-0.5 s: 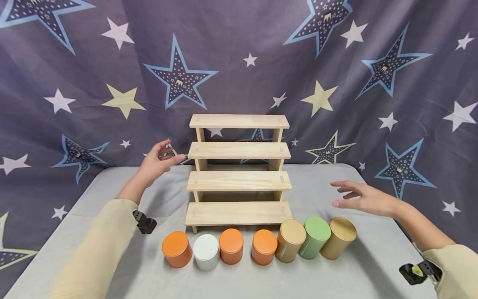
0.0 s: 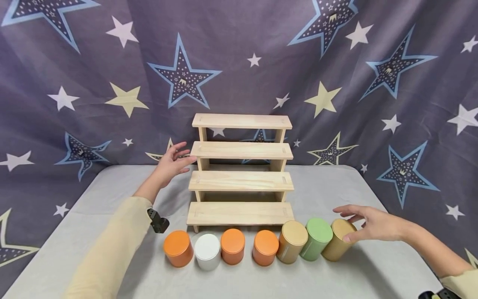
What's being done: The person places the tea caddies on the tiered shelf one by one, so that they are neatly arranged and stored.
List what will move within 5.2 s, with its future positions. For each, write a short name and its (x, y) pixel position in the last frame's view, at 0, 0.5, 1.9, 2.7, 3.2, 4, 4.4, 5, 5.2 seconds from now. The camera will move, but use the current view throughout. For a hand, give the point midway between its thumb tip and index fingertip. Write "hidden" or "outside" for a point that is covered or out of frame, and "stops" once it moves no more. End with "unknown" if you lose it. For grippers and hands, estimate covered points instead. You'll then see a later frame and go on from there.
tall gold tea caddy: (338, 239) (340, 239) (348, 211) (342, 187) (330, 170) (303, 150) (285, 146) (269, 144) (263, 142)
right hand: (333, 221) (332, 233) (345, 200) (341, 176) (330, 157) (301, 136) (281, 132) (265, 130) (259, 128)

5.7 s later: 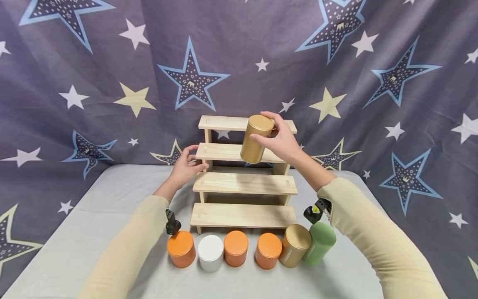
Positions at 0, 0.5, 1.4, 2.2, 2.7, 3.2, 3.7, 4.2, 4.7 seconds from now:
tall gold tea caddy: (256, 139) (246, 137) (224, 136) (218, 134) stops
right hand: (252, 125) (242, 123) (220, 122) (212, 120) (212, 123) (212, 122) (215, 124) (224, 126) (235, 131)

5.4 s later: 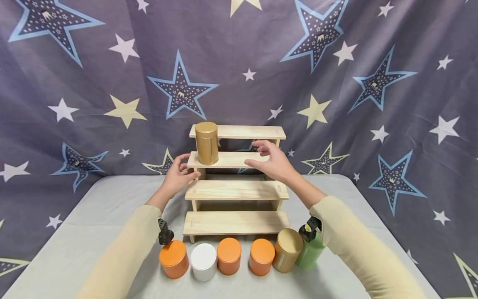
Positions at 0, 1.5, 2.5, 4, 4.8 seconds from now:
tall green tea caddy: (311, 251) (311, 251) (311, 251) (313, 247) (319, 238)
right hand: (244, 152) (287, 204) (308, 234) (301, 244) (310, 230)

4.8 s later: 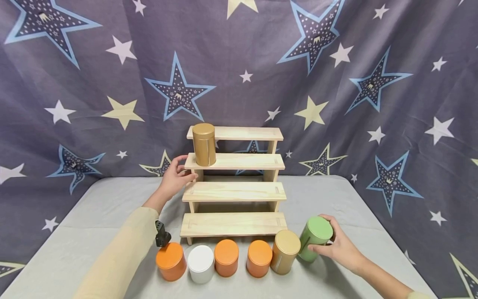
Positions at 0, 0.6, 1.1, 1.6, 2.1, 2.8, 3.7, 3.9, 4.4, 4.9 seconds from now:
tall green tea caddy: (314, 238) (317, 225) (318, 216) (316, 208) (311, 202) (302, 191) (292, 180) (290, 175) (283, 166) (275, 159)
right hand: (307, 231) (311, 217) (312, 208) (310, 199) (305, 193) (295, 181) (286, 171) (284, 166) (278, 156) (269, 150)

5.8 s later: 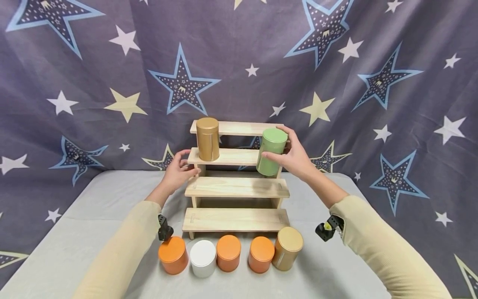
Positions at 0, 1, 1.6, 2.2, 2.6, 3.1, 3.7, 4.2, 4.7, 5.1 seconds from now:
tall green tea caddy: (271, 151) (256, 141) (244, 141) (242, 140) (238, 141) stops
right hand: (266, 138) (249, 129) (238, 128) (236, 129) (233, 130) (232, 129) (232, 129) (234, 132) (238, 133) (246, 135)

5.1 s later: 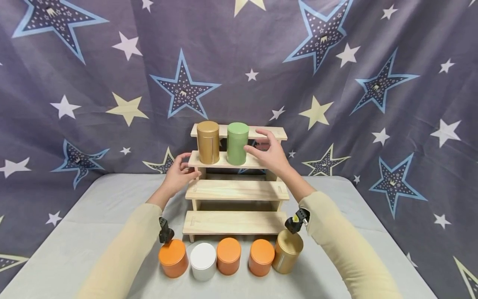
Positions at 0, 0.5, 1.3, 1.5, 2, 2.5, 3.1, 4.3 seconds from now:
right hand: (246, 138) (255, 145) (266, 163) (269, 169) (271, 185) (276, 201) (282, 221) (279, 242)

